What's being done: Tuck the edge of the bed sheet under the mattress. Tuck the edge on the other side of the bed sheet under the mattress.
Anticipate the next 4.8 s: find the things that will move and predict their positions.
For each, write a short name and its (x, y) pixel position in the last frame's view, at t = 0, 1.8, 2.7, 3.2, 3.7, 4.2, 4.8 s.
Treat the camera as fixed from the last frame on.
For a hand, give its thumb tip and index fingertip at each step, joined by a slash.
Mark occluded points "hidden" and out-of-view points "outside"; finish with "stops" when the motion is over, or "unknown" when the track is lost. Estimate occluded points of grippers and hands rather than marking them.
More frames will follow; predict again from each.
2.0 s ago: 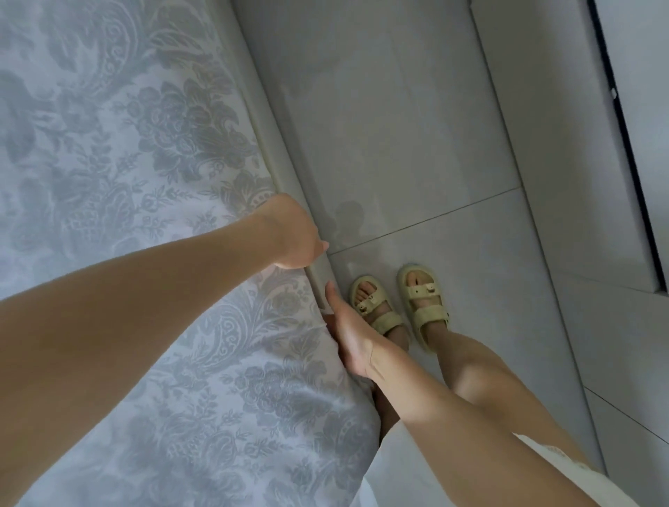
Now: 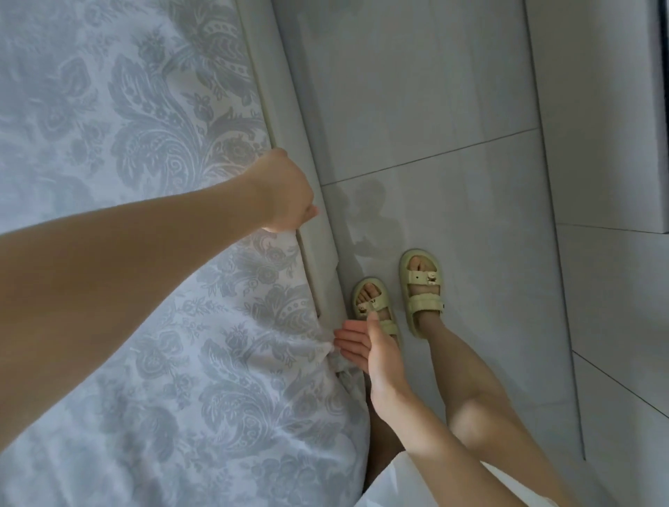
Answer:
grey floral bed sheet: (157, 272) (177, 332) (195, 382) (212, 424) (203, 436) (203, 436) (205, 475)
mattress: (157, 272) (194, 430) outside (203, 416) stops
left hand: (319, 202)/(280, 211) (358, 346)/(317, 347) (376, 406)/(340, 423) (381, 419)/(357, 417) outside outside outside
right hand: (370, 312)/(340, 324) (390, 404)/(355, 428) (373, 441)/(327, 464) (407, 466)/(372, 487) outside outside outside

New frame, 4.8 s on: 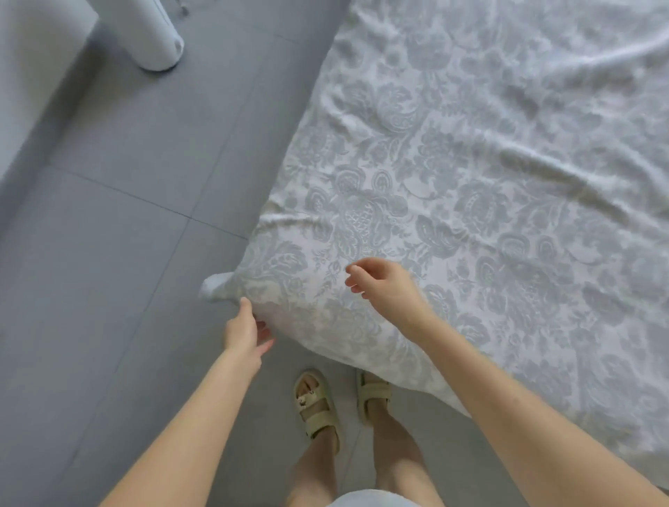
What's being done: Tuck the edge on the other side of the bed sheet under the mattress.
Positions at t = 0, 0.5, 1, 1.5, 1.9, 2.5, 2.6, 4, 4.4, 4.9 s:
grey floral bed sheet: (481, 209) (439, 180) (458, 219) (463, 215) (491, 204) (528, 175) (512, 176) (460, 174) (464, 171) (460, 147)
mattress: (481, 209) (481, 209) (481, 209) (237, 247) (264, 245) (353, 214) (331, 215) (338, 286) (371, 301) (376, 304)
left hand: (247, 298)/(262, 312) (235, 286)/(250, 288) (229, 301)/(238, 304) (188, 283)/(214, 269) (245, 258)/(298, 259) (277, 238)/(342, 259) (253, 248)/(309, 262) (341, 376)/(339, 356) (348, 368)/(332, 354) (327, 340)/(343, 315)
right hand: (353, 265)/(343, 270) (228, 235)/(228, 241) (218, 266)/(253, 276) (197, 260)/(253, 278) (176, 232)/(241, 265) (307, 236)/(354, 220) (282, 230)/(331, 223) (292, 347)/(297, 338) (320, 369)/(318, 344) (312, 372)/(326, 337)

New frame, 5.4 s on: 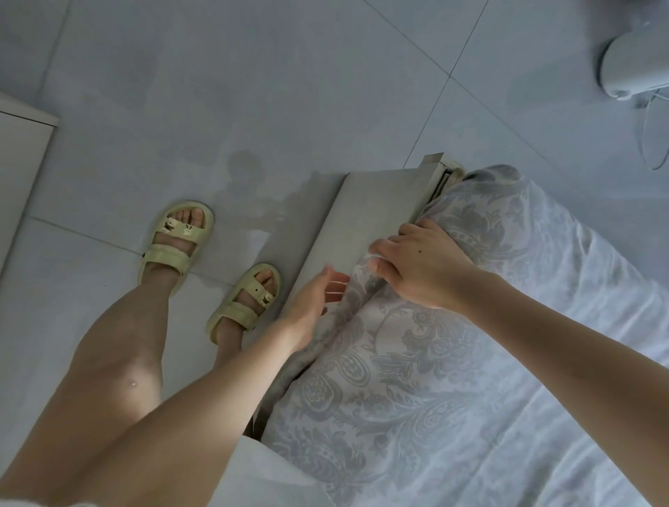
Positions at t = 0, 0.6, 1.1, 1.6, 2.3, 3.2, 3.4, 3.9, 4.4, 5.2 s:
grey floral bed sheet: (481, 371) (501, 370) (501, 370) (480, 399) (442, 422) (404, 485) (407, 470) outside outside outside
mattress: (481, 371) (501, 370) (501, 370) (479, 403) (444, 420) (404, 485) (399, 486) outside outside (484, 394)
left hand: (330, 264)/(356, 284) (373, 287)/(408, 314) (380, 269)/(410, 299) (319, 333)/(343, 359) (262, 386)/(281, 413) (245, 417)/(281, 445) (269, 464)/(298, 489) (215, 486)/outside (267, 506)/outside outside
right hand: (370, 254)/(376, 254) (366, 268)/(426, 279) (358, 221)/(402, 244) (352, 256)/(385, 274) (297, 359)/(351, 368) (262, 420)/(314, 434) (245, 441)/(311, 440) (226, 482)/(285, 478) outside outside

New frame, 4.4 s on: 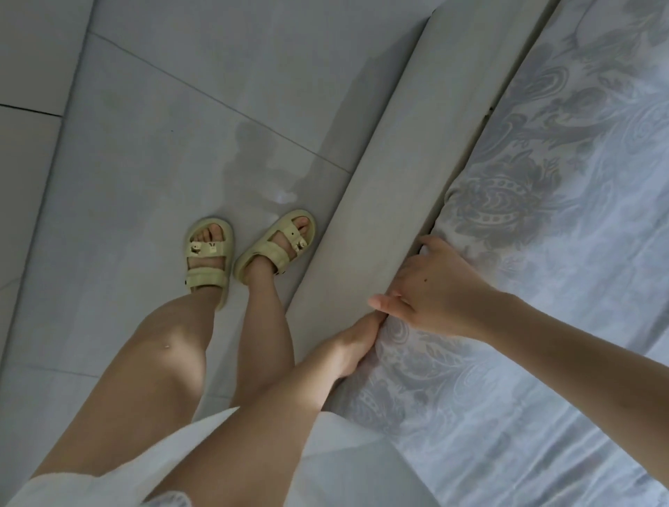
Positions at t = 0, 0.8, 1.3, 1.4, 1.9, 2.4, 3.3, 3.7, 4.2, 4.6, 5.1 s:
grey floral bed sheet: (544, 282) (597, 299) (551, 282) (551, 282) (551, 282) (571, 291) (472, 288) (507, 263) (511, 299) (547, 283) (483, 353)
mattress: (544, 282) (557, 284) stops
left hand: (394, 292)/(411, 313) (344, 291)/(363, 327) outside/(493, 23) outside unknown
right hand: (370, 297)/(404, 306) (357, 261)/(367, 282) (555, 132)/(519, 133) outside/(620, 78) outside outside outside outside outside outside outside

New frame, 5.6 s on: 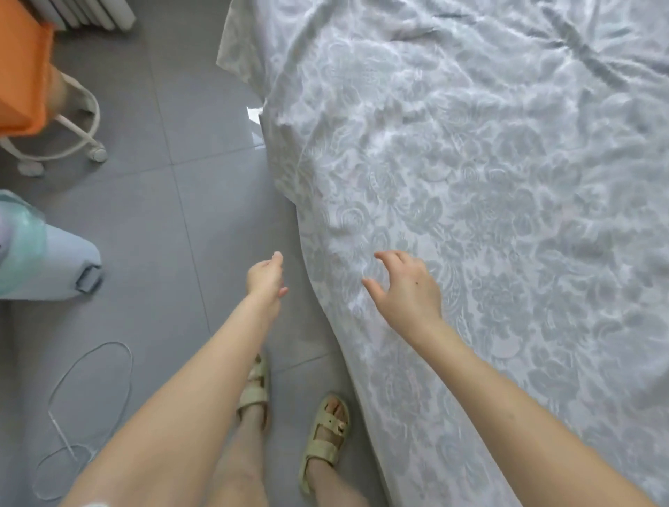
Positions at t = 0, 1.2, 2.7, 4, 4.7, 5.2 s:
grey floral bed sheet: (481, 220) (481, 220) outside outside outside outside
left hand: (279, 255)/(286, 263) (202, 39)/(201, 56) outside outside outside outside
right hand: (365, 273)/(377, 247) (320, 75)/(330, 83) outside outside outside/(275, 3) outside/(268, 21)

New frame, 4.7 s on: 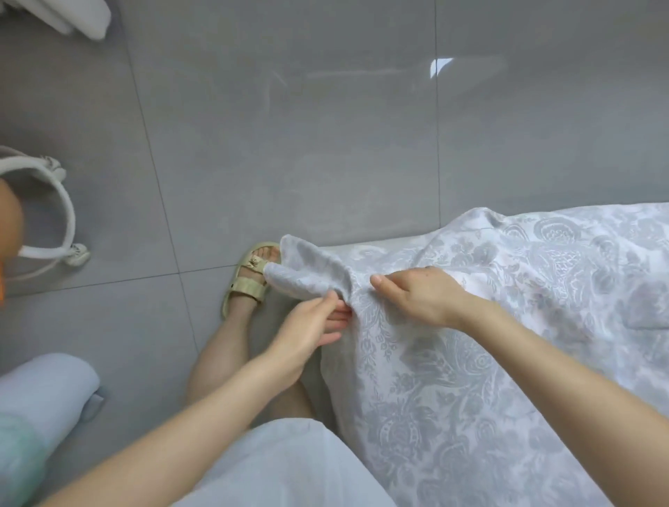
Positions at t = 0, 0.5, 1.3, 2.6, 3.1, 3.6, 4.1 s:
grey floral bed sheet: (502, 361) (504, 373) (573, 410) (503, 401) (488, 400) (476, 405) (487, 422)
mattress: (502, 371) (502, 371) (587, 391) (524, 374) (515, 377) (495, 388) (488, 420)
left hand: (337, 289)/(357, 306) (317, 295)/(334, 290) (471, 359)/(467, 369) (302, 290)/(335, 308) (340, 390)/(356, 378) (348, 363)/(374, 355) (362, 397)/(396, 410)
right hand: (369, 274)/(383, 300) (350, 259)/(361, 298) (380, 308)/(404, 373) (324, 307)/(337, 307) (317, 394)/(350, 374) (311, 387)/(352, 377) (318, 423)/(380, 403)

